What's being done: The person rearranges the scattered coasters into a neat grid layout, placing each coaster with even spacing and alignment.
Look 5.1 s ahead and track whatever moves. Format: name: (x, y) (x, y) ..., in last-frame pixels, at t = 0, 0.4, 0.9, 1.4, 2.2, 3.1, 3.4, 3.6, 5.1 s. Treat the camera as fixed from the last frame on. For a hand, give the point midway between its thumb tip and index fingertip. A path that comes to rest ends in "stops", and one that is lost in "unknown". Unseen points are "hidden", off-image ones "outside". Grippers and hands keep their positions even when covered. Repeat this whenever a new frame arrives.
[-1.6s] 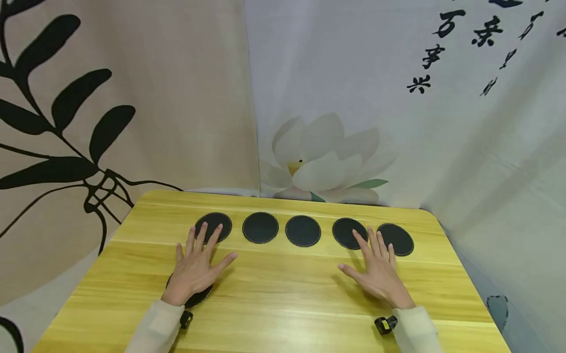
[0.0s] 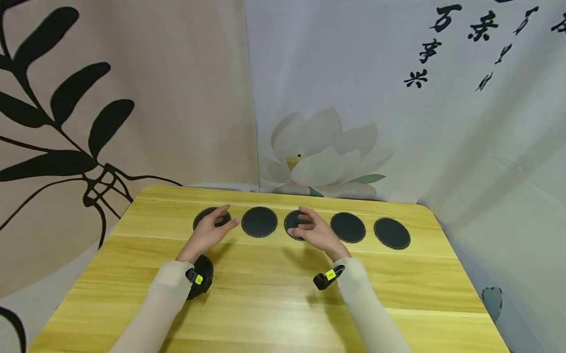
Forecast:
black round coaster: (259, 222) (259, 222) (259, 222) (258, 224) (260, 223) (270, 232) (273, 237) (276, 242) (281, 263)
left hand: (229, 212) (237, 209) (243, 210) (241, 215) (242, 216) (250, 226) (254, 232) (257, 237) (261, 257)
right hand: (288, 218) (275, 214) (265, 215) (262, 215) (269, 218) (279, 226) (283, 232) (286, 238) (290, 259)

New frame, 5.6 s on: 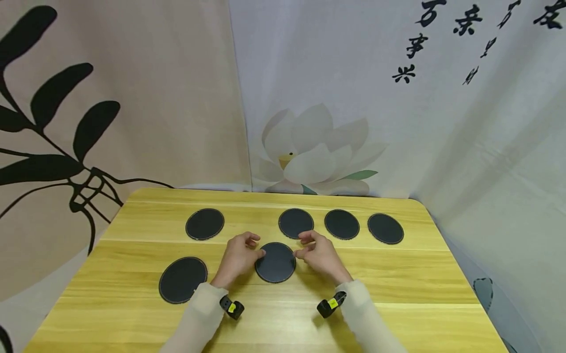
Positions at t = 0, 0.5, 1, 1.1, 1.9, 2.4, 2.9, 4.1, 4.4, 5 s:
black round coaster: (295, 224) (295, 224) (295, 224) (295, 224) (295, 223) (296, 224) (296, 224) (301, 231) (304, 238) (311, 254)
left hand: (257, 245) (261, 230) (269, 219) (271, 217) (277, 218) (277, 220) (275, 220) (281, 226) (284, 233) (292, 248)
right hand: (291, 245) (303, 229) (309, 220) (308, 219) (301, 219) (302, 220) (302, 220) (309, 226) (313, 232) (321, 248)

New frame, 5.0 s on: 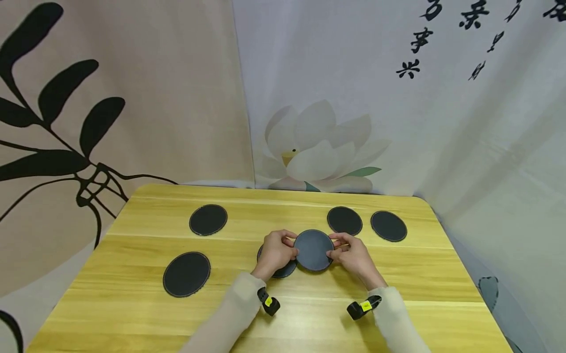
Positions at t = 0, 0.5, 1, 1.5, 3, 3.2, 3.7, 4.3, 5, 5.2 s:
black round coaster: (313, 250) (317, 257) (317, 259) stops
left hand: (294, 244) (297, 251) (298, 254) (298, 255) (314, 225) (316, 221) (321, 216) (325, 215) stops
right hand: (322, 245) (327, 252) (327, 254) (328, 255) (353, 223) (355, 221) stops

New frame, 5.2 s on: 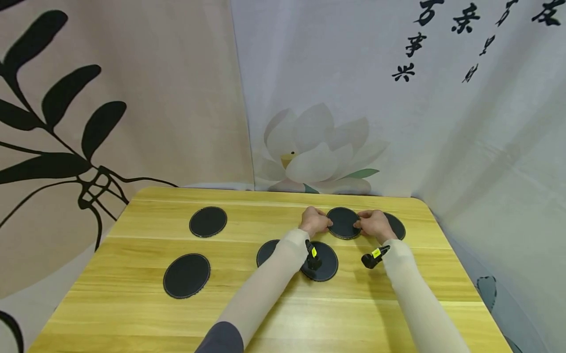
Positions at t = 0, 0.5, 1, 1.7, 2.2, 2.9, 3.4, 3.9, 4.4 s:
black round coaster: (343, 223) (342, 225) (345, 231) (350, 246) (354, 253) (359, 260) stops
left hand: (325, 219) (322, 222) (324, 228) (328, 241) (331, 249) (331, 258) (328, 259) (327, 258) (339, 247)
right hand: (351, 219) (351, 222) (354, 228) (358, 242) (363, 250) (367, 256) (366, 257) (366, 257) (370, 244)

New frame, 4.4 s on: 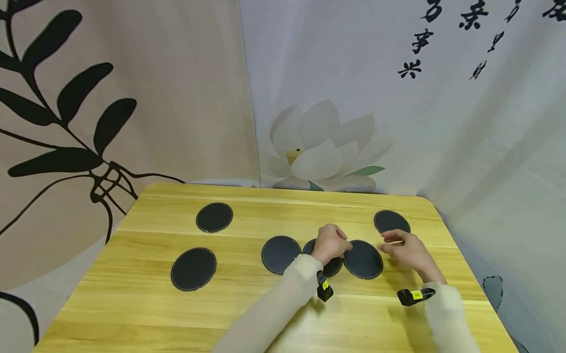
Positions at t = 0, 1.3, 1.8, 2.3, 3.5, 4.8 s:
black round coaster: (392, 225) (392, 225) (393, 225) (393, 226) (386, 228) (364, 238)
left hand: (344, 244) (368, 222) (376, 219) (377, 219) (365, 221) (342, 229)
right hand: (374, 241) (403, 221) (403, 224) (402, 226) (397, 225) (372, 236)

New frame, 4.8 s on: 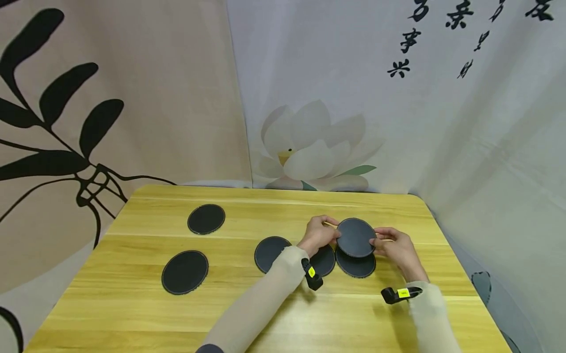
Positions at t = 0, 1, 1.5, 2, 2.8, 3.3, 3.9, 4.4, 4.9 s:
black round coaster: (356, 237) (333, 250) (321, 257) (306, 264) (286, 276) (275, 284) (270, 293) stops
left hand: (335, 229) (312, 243) (299, 250) (283, 257) (262, 270) (252, 278) (247, 285) stops
right hand: (365, 235) (344, 245) (332, 252) (317, 258) (298, 269) (289, 277) (284, 287) stops

